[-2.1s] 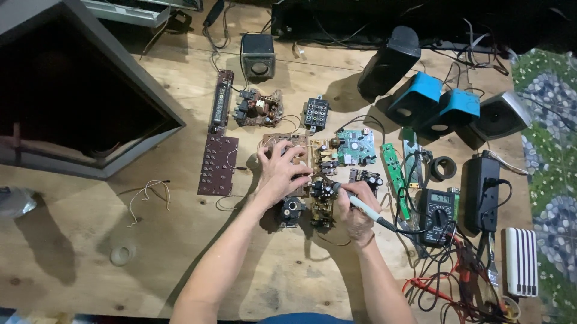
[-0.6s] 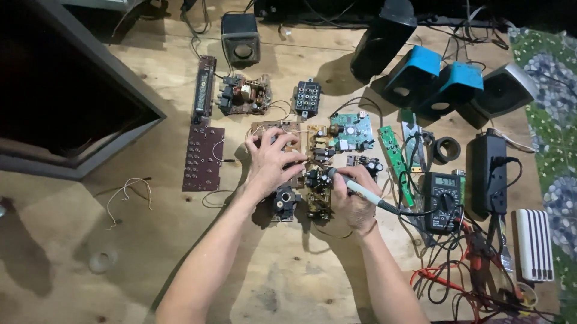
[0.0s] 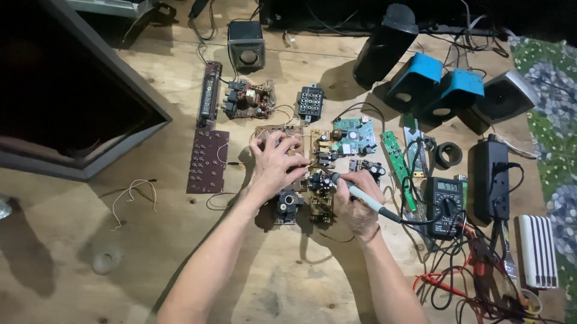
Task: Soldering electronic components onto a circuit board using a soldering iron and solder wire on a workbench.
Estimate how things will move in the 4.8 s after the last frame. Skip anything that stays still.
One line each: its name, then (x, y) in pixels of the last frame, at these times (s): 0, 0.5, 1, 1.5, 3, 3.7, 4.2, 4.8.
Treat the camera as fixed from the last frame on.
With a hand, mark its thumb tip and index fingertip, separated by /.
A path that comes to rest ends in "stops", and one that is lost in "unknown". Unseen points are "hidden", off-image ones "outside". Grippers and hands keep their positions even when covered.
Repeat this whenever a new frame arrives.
soldering iron with pale handle: (355, 191) (353, 191) (357, 189) (358, 190) (361, 189) (369, 179) (371, 178) (364, 193)
right hand: (341, 178)/(339, 178) (338, 177)/(337, 179) (342, 176)/(343, 177) (343, 176)/(344, 178) (345, 176)/(345, 178) (354, 165)/(355, 165) (357, 164)/(356, 163) (347, 180)/(345, 179)

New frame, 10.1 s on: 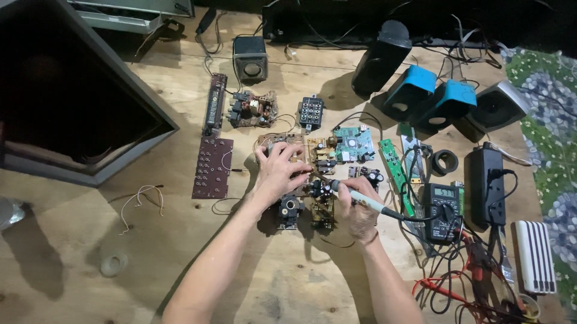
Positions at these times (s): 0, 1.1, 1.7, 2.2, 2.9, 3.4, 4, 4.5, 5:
left hand: (306, 177)/(307, 171) (306, 177)/(306, 172) (306, 177)/(306, 172) (306, 177)/(306, 171) (306, 177)/(307, 168) (305, 179)/(305, 158) stops

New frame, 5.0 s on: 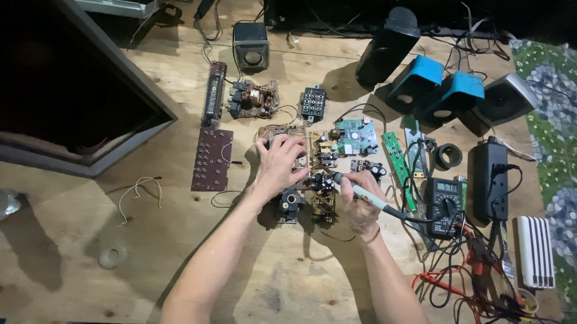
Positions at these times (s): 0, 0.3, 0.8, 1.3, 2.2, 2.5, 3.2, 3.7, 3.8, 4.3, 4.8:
soldering iron with pale handle: (359, 190) (359, 190) (371, 193) (367, 182) (362, 178) (363, 178) (367, 180) (366, 177) (370, 180) (360, 186) (360, 186)
right hand: (344, 176)/(343, 176) (342, 175)/(342, 177) (356, 177)/(354, 178) (352, 167)/(351, 168) (348, 166)/(348, 163) (348, 165)/(349, 162) (353, 167)/(354, 166) (350, 165)/(351, 164) (353, 169)/(353, 168) (345, 174)/(345, 176) (345, 173)/(345, 177)

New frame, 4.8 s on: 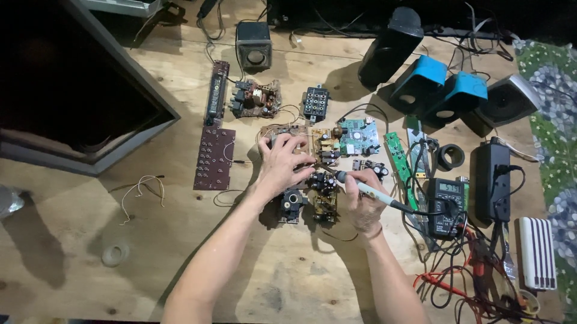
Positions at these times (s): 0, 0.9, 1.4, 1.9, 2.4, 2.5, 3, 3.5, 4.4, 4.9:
soldering iron with pale handle: (362, 186) (362, 187) (363, 186) (365, 187) (374, 190) (379, 186) (389, 153) (389, 182) (362, 193) (362, 193)
left hand: (313, 170)/(312, 162) (312, 170)/(311, 164) (311, 170)/(311, 164) (312, 169)/(311, 157) (308, 168)/(303, 145) (313, 168)/(306, 144) (300, 135)/(303, 132) (300, 159)/(301, 156) (285, 172)/(285, 165) (286, 174)/(284, 165)
right hand: (348, 173)/(347, 177) (347, 173)/(345, 176) (348, 172)/(347, 175) (350, 172)/(349, 175) (357, 173)/(354, 176) (367, 170)/(362, 171) (380, 134)/(370, 140) (379, 165)/(374, 169) (347, 178)/(346, 177) (348, 178)/(346, 177)

